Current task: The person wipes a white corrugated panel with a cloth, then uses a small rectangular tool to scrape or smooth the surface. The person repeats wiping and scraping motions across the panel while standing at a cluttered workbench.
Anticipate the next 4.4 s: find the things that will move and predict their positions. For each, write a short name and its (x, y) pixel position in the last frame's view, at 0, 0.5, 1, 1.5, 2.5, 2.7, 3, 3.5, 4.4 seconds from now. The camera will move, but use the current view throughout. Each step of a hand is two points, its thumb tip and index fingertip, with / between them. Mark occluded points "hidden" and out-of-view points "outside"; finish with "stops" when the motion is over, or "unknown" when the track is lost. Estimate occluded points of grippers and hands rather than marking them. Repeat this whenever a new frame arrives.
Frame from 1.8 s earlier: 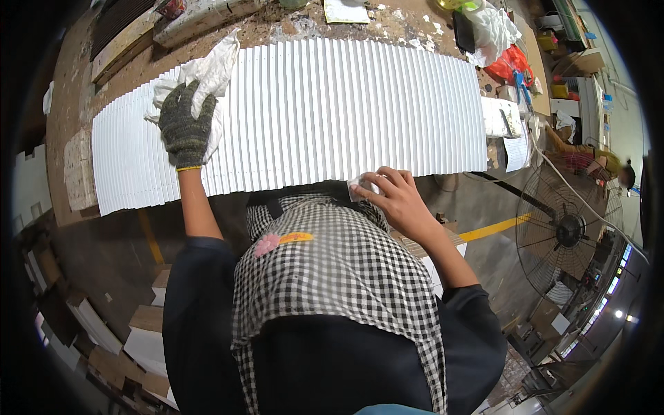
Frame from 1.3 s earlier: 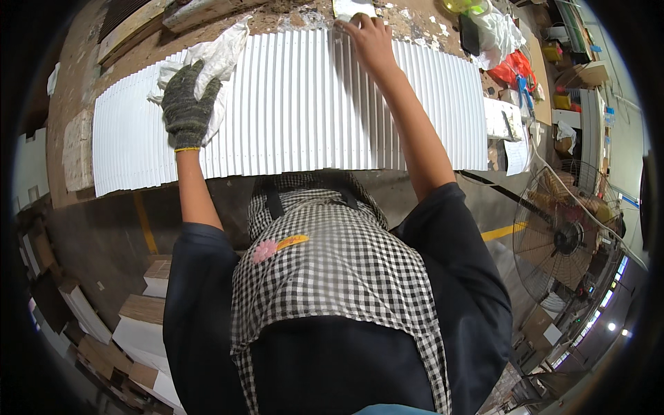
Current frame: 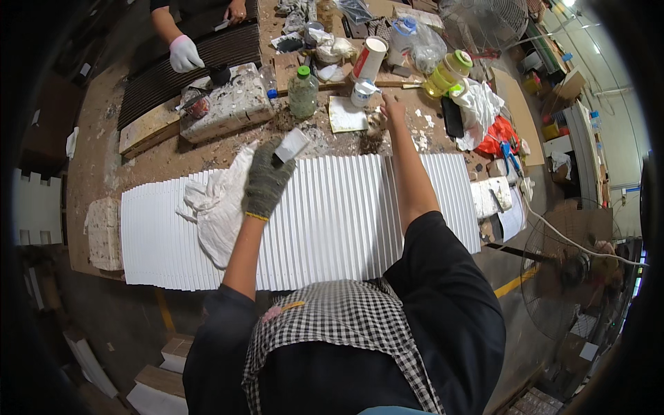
small rectangular sanding block: (292, 145) (305, 147) (310, 160) (317, 161) (315, 164) (317, 167) (311, 169) (288, 173) (393, 193)
thin putty knife: hidden (348, 128) (329, 155) (342, 158) (352, 167) (356, 160) (348, 158) (378, 93) hidden
left hand: (293, 161)/(281, 142) (307, 163)/(294, 147) (311, 172)/(301, 154) (315, 175)/(304, 154) (313, 181)/(304, 155) (315, 185)/(305, 157) (307, 186)/(297, 159) (287, 192)/(272, 171) (287, 274)/(271, 258)
right hand: (382, 94)/(386, 95) (368, 124)/(367, 121) (349, 168)/(348, 164) (364, 160)/(364, 160) (375, 173)/(374, 172) (373, 164)/(373, 164) (364, 161)/(364, 161) (382, 87)/(384, 87) (399, 197)/(392, 185)

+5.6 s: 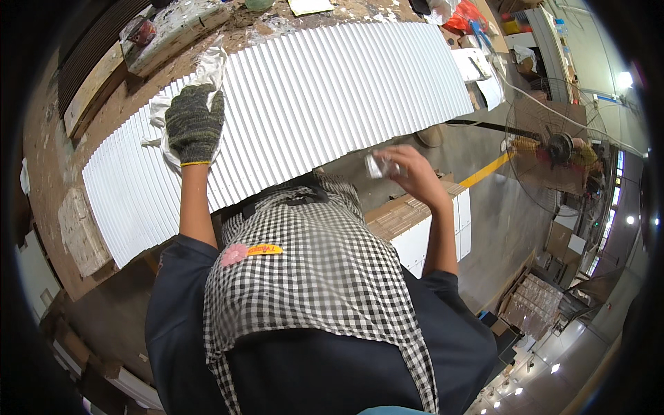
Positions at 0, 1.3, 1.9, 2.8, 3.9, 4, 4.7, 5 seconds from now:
small rectangular sanding block: (379, 166) (339, 109) (328, 80) (307, 31) (307, 80) (315, 94) (285, 20) (310, 93)
right hand: (388, 173)/(376, 152) (355, 115)/(334, 103) (340, 87)/(322, 75) (312, 40)/(298, 28) (318, 80)/(296, 74) (328, 99)/(304, 93) (297, 21)/(278, 13) (333, 102)/(302, 89)

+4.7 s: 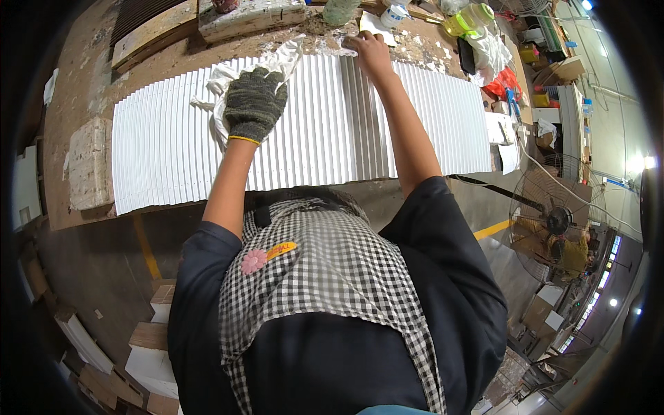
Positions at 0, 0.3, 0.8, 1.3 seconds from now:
small rectangular sanding block: (352, 44) (358, 117) (355, 109) (359, 118)
right hand: (362, 48)/(348, 35) (375, 131)/(353, 110) (372, 119)/(349, 105) (372, 125)/(352, 113)

